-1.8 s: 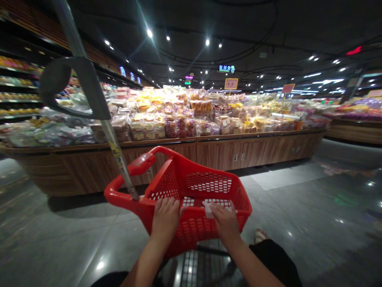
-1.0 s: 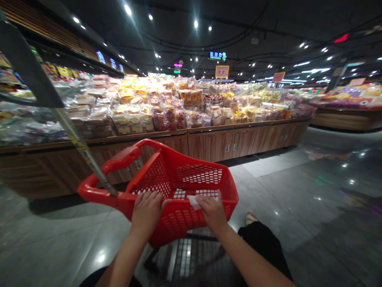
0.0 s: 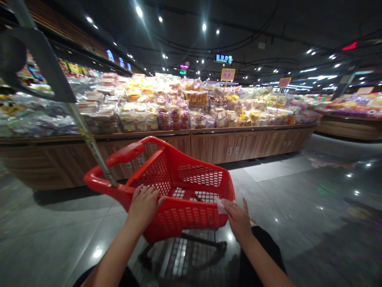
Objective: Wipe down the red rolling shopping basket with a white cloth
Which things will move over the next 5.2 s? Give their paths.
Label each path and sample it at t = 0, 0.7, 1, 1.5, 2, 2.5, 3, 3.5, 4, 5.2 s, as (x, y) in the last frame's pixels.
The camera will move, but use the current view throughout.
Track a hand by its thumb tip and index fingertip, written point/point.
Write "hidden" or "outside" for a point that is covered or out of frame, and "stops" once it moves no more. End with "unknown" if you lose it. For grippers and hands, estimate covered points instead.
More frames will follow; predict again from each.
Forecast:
red rolling shopping basket: (170, 190) (167, 187) (167, 187) (166, 187) (166, 188) (165, 188) (164, 188) (162, 191) (161, 191) (160, 194)
white cloth: (221, 206) (208, 213) (212, 213) (217, 204) (216, 206) (206, 206) (213, 215) (214, 204) (211, 209) (216, 201)
left hand: (164, 196)/(160, 196) (189, 205)/(187, 204) (188, 205)/(184, 205) (188, 206)/(185, 205) (187, 208)/(183, 207) (187, 207)/(185, 207) (185, 209)/(182, 210) (179, 214)/(179, 209) (210, 227)/(205, 228) (207, 243)/(199, 242)
right hand: (230, 209)/(220, 202) (216, 214)/(207, 208) (221, 217)/(212, 210) (225, 207)/(216, 200) (218, 207)/(214, 206) (195, 213)/(190, 207) (216, 214)/(211, 210) (218, 205)/(214, 204) (217, 209)/(213, 205) (221, 204)/(217, 202)

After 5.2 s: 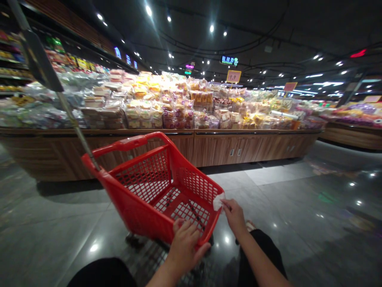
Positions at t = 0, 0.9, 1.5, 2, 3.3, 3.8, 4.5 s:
red rolling shopping basket: (163, 191) (170, 195) (170, 193) (167, 193) (169, 194) stops
white cloth: (218, 202) (210, 219) (212, 212) (209, 211) (206, 199) (205, 205) (204, 202)
left hand: (209, 243)/(200, 242) (193, 254)/(183, 252) (205, 229)/(201, 222) (201, 227)/(198, 230) (196, 235)/(193, 238) (196, 237)/(192, 241) (192, 237)/(189, 242)
right hand: (224, 205)/(219, 203) (216, 220)/(212, 223) (219, 214)/(215, 215) (214, 214)/(213, 216) (212, 201)/(208, 200) (211, 204)/(207, 205) (210, 204)/(206, 205)

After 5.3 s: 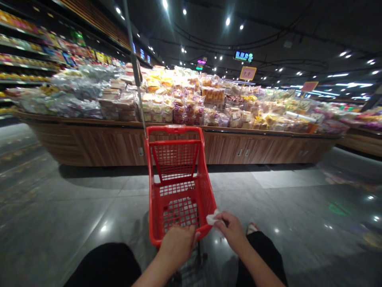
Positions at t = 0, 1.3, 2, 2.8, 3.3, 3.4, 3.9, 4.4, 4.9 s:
white cloth: (213, 218) (201, 193) (201, 190) (195, 206) (194, 201) (194, 202) (193, 199) (187, 205) (188, 196)
left hand: (197, 233)/(192, 237) (179, 237)/(171, 244) (197, 223)/(195, 229) (187, 234)/(186, 240) unknown
right hand: (217, 220)/(214, 220) (205, 194)/(201, 193) (204, 191)/(201, 189) (198, 203)/(195, 203) (197, 200)/(191, 198) (198, 200)/(191, 197) (196, 199)/(189, 194) (193, 205)/(185, 199) (187, 202)/(185, 194)

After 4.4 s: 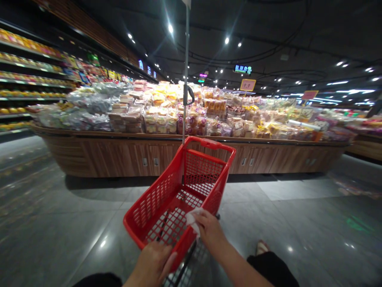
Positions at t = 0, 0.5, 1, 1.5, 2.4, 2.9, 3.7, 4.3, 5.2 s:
red rolling shopping basket: (182, 199) (183, 196) (184, 195) (184, 195) (178, 199) (178, 201) (177, 201) (175, 201) (172, 201)
white cloth: (193, 220) (193, 210) (202, 200) (203, 197) (215, 183) (212, 188) (203, 197) (234, 185) (219, 193)
left hand: (174, 252)/(170, 261) (182, 235)/(179, 234) (179, 229)/(176, 230) (175, 227)/(172, 231) (164, 230)/(162, 232) (161, 229)/(158, 233) (164, 217)/(158, 226) (179, 207)/(175, 211) (201, 197)/(196, 200)
right hand: (199, 220)/(190, 213) (193, 216)/(190, 207) (205, 201)/(198, 196) (207, 197)/(200, 192) (216, 184)/(210, 180) (213, 191)/(207, 185) (207, 199)/(202, 193) (237, 184)/(233, 178) (222, 198)/(216, 187)

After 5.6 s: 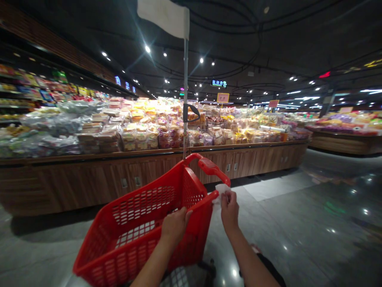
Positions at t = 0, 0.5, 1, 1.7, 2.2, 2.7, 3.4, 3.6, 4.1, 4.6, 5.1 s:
white cloth: (220, 191) (227, 189) (229, 186) (226, 201) (213, 195) (212, 197) (217, 219) (222, 191) (220, 190) (204, 203) (203, 202)
left hand: (189, 211)/(184, 216) (189, 213)/(184, 218) (187, 214)/(182, 220) (185, 216)/(180, 221) (181, 217)/(177, 221) (174, 220)/(170, 226) (203, 213)/(201, 212) (203, 214)/(198, 219) (202, 216)/(197, 219) (201, 217)/(194, 222) (198, 219)/(191, 222)
right hand: (224, 196)/(223, 195) (229, 193)/(229, 192) (233, 184)/(230, 182) (217, 190)/(217, 195) (214, 189)/(215, 194) (218, 197)/(214, 194) (220, 221)/(222, 207) (223, 201)/(220, 190) (223, 200)/(218, 190) (207, 196)/(209, 201) (205, 199)/(206, 203)

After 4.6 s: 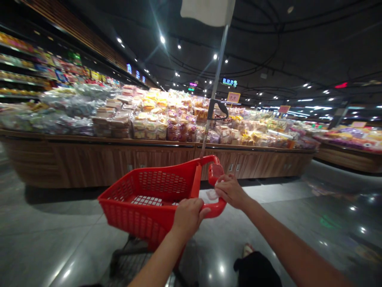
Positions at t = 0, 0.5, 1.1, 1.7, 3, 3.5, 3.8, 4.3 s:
red rolling shopping basket: (164, 206) (163, 204) (163, 203) (162, 204) (175, 201) stops
white cloth: (213, 195) (211, 194) (212, 184) (221, 192) (218, 192) (213, 197) (217, 184) (221, 182)
left hand: (209, 207)/(201, 211) (206, 209)/(198, 211) (203, 211)/(196, 213) (203, 210)/(196, 213) (208, 209)/(201, 202) (204, 213)/(195, 218) (203, 214)/(194, 219) (200, 217)/(192, 219)
right hand: (216, 189)/(217, 193) (214, 191)/(214, 196) (212, 184)/(208, 187) (225, 194)/(217, 187) (218, 207)/(220, 194) (211, 211)/(213, 196) (217, 195)/(217, 184) (221, 192)/(222, 182)

